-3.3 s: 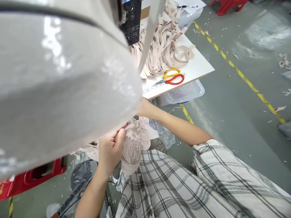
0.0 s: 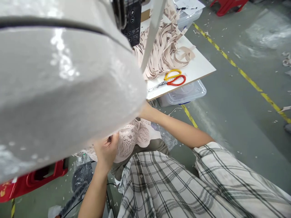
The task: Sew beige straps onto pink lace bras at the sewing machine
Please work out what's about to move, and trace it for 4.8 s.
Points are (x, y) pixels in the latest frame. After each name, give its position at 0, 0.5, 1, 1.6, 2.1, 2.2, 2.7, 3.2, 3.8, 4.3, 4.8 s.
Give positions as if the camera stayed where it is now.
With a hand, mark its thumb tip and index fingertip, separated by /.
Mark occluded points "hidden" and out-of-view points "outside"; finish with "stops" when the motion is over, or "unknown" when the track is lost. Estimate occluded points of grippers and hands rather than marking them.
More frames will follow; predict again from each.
pink lace bra: (130, 138) (133, 137) (134, 135) (131, 136) (139, 150) (149, 159) (148, 175) (150, 200) (159, 168) (130, 138) (139, 158)
beige strap: hidden hidden hidden hidden (131, 121) (137, 123) (178, 160) (182, 207) (189, 127) (184, 107) (142, 144)
left hand: (116, 131)/(117, 125) (116, 131)/(118, 126) (114, 130)/(115, 126) (112, 129)/(112, 125) (133, 142)/(131, 137) (146, 151)/(146, 144) (149, 156)/(147, 152) (148, 180)/(149, 173) (175, 182)/(165, 182) (105, 139)/(105, 136) (138, 153)/(137, 143)

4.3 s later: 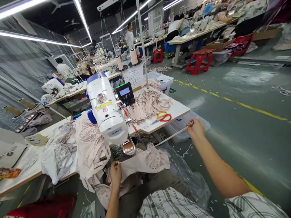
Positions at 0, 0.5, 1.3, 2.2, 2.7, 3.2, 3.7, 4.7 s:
pink lace bra: (139, 165) (142, 169) (139, 166) (138, 160) (139, 157) (137, 160) (138, 160) (136, 154)
beige strap: (173, 136) (143, 158) (136, 161) (135, 160) (135, 157) (137, 152) (139, 153) (133, 145)
left hand: (119, 163)/(119, 162) (140, 164)/(140, 159) (134, 165)/(136, 165) (133, 158)/(135, 158) (133, 159)/(135, 158) (133, 158)/(134, 157) (134, 157)/(136, 156) (125, 155)/(130, 149)
right hand: (190, 114)/(188, 118) (144, 162)/(145, 160) (140, 169)/(138, 171) (136, 161)/(135, 163) (136, 158)/(134, 159) (136, 152)/(138, 157) (138, 156)/(137, 159) (132, 144)/(136, 148)

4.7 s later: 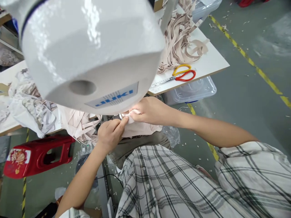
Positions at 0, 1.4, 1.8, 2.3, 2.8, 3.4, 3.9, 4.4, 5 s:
pink lace bra: (136, 126) (138, 122) (140, 122) (143, 120) (141, 119) (139, 126) (111, 153) (122, 138) (131, 133)
beige strap: (133, 113) hidden hidden hidden hidden (134, 115) (98, 143) (122, 132) (127, 132)
left hand: (120, 125)/(128, 118) (126, 121)/(129, 115) (128, 122)/(131, 114) (128, 120)/(129, 115) (127, 121)/(127, 116) (130, 130)/(130, 129) (94, 153)/(101, 151) (115, 134)/(119, 134) (121, 132)/(125, 136)
right hand: (133, 112)/(138, 117) (134, 107)/(125, 105) (133, 106)/(123, 103) (136, 104)/(126, 102) (134, 105)/(125, 98) (138, 123)/(141, 125) (100, 153)/(99, 146) (120, 141)/(120, 139) (125, 135)/(123, 135)

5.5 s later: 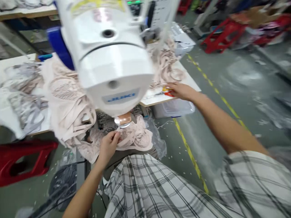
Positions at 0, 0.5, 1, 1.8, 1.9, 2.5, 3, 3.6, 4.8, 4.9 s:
pink lace bra: (126, 137) (124, 140) (122, 139) (121, 137) (122, 137) (124, 136) (123, 139) (134, 142) (133, 123) (132, 123)
beige strap: (119, 137) (119, 138) (117, 134) (113, 129) (113, 129) (115, 133) (126, 129) (141, 122) hidden hidden
red and yellow scissors: (166, 92) (154, 140) (132, 140) (127, 141) (128, 141) (147, 135) (161, 91) (166, 89) stops
left hand: (120, 133)/(121, 139) (114, 131)/(117, 132) (116, 134)/(119, 137) (113, 131)/(115, 135) (113, 130)/(114, 135) (107, 131)/(108, 127) (111, 131)/(112, 133) (136, 128)/(135, 138) (122, 120)/(123, 118) (122, 120)/(123, 117)
right hand: (171, 92)/(166, 86) (155, 145)/(151, 134) (134, 144)/(129, 136) (130, 145)/(126, 136) (131, 144)/(126, 136) (148, 138)/(144, 132) (161, 93)/(162, 88) (143, 124)/(135, 127) (125, 102)/(125, 102) (125, 103)/(125, 103)

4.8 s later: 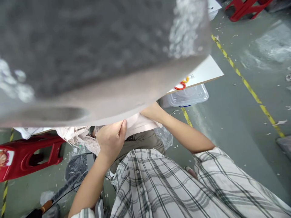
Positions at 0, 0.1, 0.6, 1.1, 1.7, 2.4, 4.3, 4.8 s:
pink lace bra: (136, 125) (136, 125) (136, 123) (136, 125) (134, 125) (135, 131) (132, 139) (133, 140)
left hand: (124, 122)/(125, 118) (124, 122)/(124, 118) (125, 123)/(125, 117) (122, 124)/(123, 118) (117, 124)/(118, 120) (123, 129)/(118, 130) (123, 152)/(125, 149) (124, 153)/(127, 151)
right hand: (126, 99)/(127, 100) (126, 100)/(126, 100) (126, 99)/(127, 99) (128, 100)/(128, 100) (130, 103)/(129, 103) (134, 118)/(136, 114) (157, 126)/(150, 124) (152, 121)/(152, 118)

